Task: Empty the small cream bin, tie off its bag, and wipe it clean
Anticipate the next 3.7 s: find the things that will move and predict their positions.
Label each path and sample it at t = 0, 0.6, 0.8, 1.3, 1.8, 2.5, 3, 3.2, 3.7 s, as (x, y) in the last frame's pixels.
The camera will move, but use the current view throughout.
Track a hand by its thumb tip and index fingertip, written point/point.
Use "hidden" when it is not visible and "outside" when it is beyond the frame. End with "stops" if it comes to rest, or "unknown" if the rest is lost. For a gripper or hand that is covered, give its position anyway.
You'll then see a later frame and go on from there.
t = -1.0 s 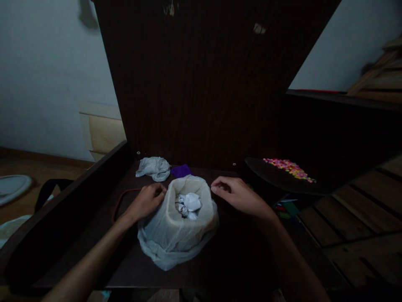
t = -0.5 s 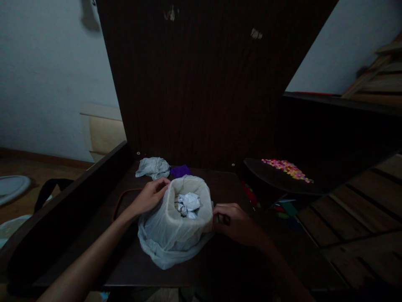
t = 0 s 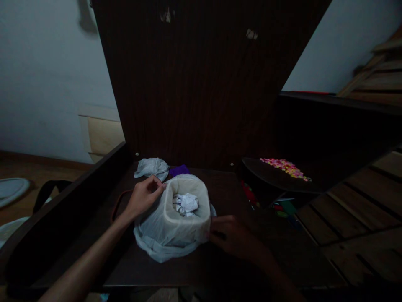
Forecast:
white plastic bin bag: (177, 226) (177, 230) (178, 233) (177, 232) (180, 230) (180, 227) (183, 228) (184, 223) (186, 219)
left hand: (166, 185)/(161, 190) (184, 208)/(183, 179) (185, 211)/(185, 182) (184, 211)/(183, 181) (184, 209)/(182, 180) (173, 179)/(174, 183) (172, 233)/(164, 183) (161, 238)/(167, 203) (156, 205)/(160, 194)
right hand: (206, 236)/(208, 243) (184, 219)/(176, 210) (188, 220)/(182, 218) unknown

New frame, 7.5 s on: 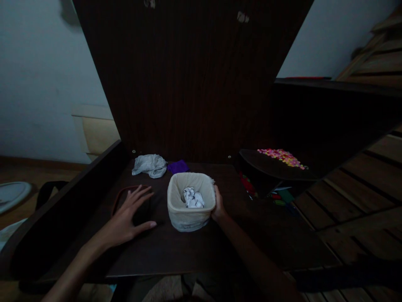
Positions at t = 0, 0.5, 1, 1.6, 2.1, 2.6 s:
brown bin rim ring: (131, 201) (136, 199) (181, 174) (195, 188) (189, 191) (192, 191)
left hand: (154, 223)/(154, 194) (127, 213)/(132, 211) (158, 193)/(170, 191) (170, 191)/(173, 191) (178, 187)/(182, 178) (179, 197)/(183, 175)
right hand: (212, 183)/(204, 184) (225, 182)/(215, 181) (229, 167)/(222, 155) (217, 205)/(208, 178) (203, 220)/(205, 189) (208, 215)/(204, 176)

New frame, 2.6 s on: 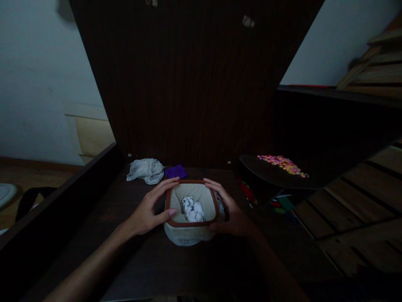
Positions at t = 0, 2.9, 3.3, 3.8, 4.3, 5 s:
small cream bin: (191, 215) (219, 170) stops
white plastic bin bag: (191, 226) (219, 174) stops
brown bin rim ring: (192, 203) (222, 160) stops
crumpled white paper: (192, 210) (219, 164) (219, 162) hidden hidden hidden
left hand: (177, 209)/(182, 185) (219, 181)/(212, 161) (219, 179)/(208, 158) (189, 181)/(189, 167) (174, 216)/(178, 197) (173, 219)/(179, 198)

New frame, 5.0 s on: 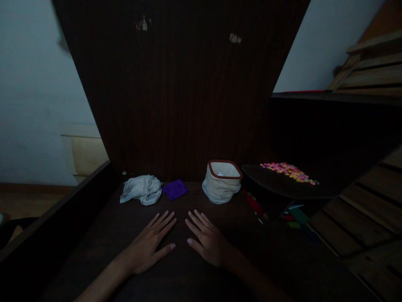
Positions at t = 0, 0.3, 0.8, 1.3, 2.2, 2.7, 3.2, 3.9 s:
white plastic bin bag: (221, 187) (221, 187) (221, 187) (221, 187) (221, 187) (221, 187) (215, 189) (213, 196)
right hand: (188, 243)/(184, 222) (188, 244)/(185, 222) (188, 244)/(185, 222) (189, 244)/(185, 222) (188, 244)/(184, 222) (201, 211)/(197, 203) (208, 175)/(213, 171) (211, 184)/(213, 185)

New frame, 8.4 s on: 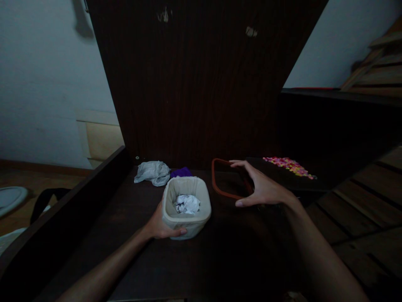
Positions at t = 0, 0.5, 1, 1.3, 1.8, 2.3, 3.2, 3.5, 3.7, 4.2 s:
brown bin rim ring: (232, 179) (226, 209) (225, 210) (225, 210) (225, 210) (225, 210) hidden hidden hidden hidden
right hand: (234, 203)/(230, 168) (233, 233)/(223, 200) (232, 237)/(220, 197) (226, 224)/(218, 190) (213, 223)/(201, 208) (203, 219)/(197, 209) (221, 205)/(213, 201) (223, 216)/(217, 199) (219, 208)/(226, 192) (208, 230)/(218, 184)

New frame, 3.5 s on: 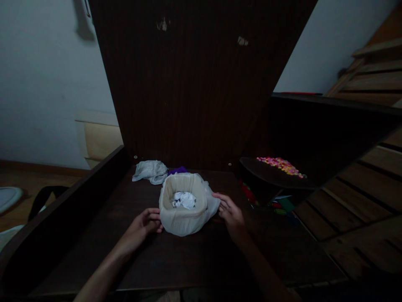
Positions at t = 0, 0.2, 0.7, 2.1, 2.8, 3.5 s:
white plastic bin bag: (187, 212) (187, 211) (186, 211) (187, 198) (191, 177) (186, 187)
left hand: (163, 221)/(160, 213) (165, 226)/(162, 214) (165, 226)/(164, 230) (157, 198)/(157, 185) (159, 173)/(159, 173) (158, 183)/(161, 194)
right hand: (217, 211)/(212, 196) (213, 204)/(221, 189) (203, 223)/(213, 182) (205, 208)/(202, 186) (212, 149)/(211, 146) (212, 176)/(213, 202)

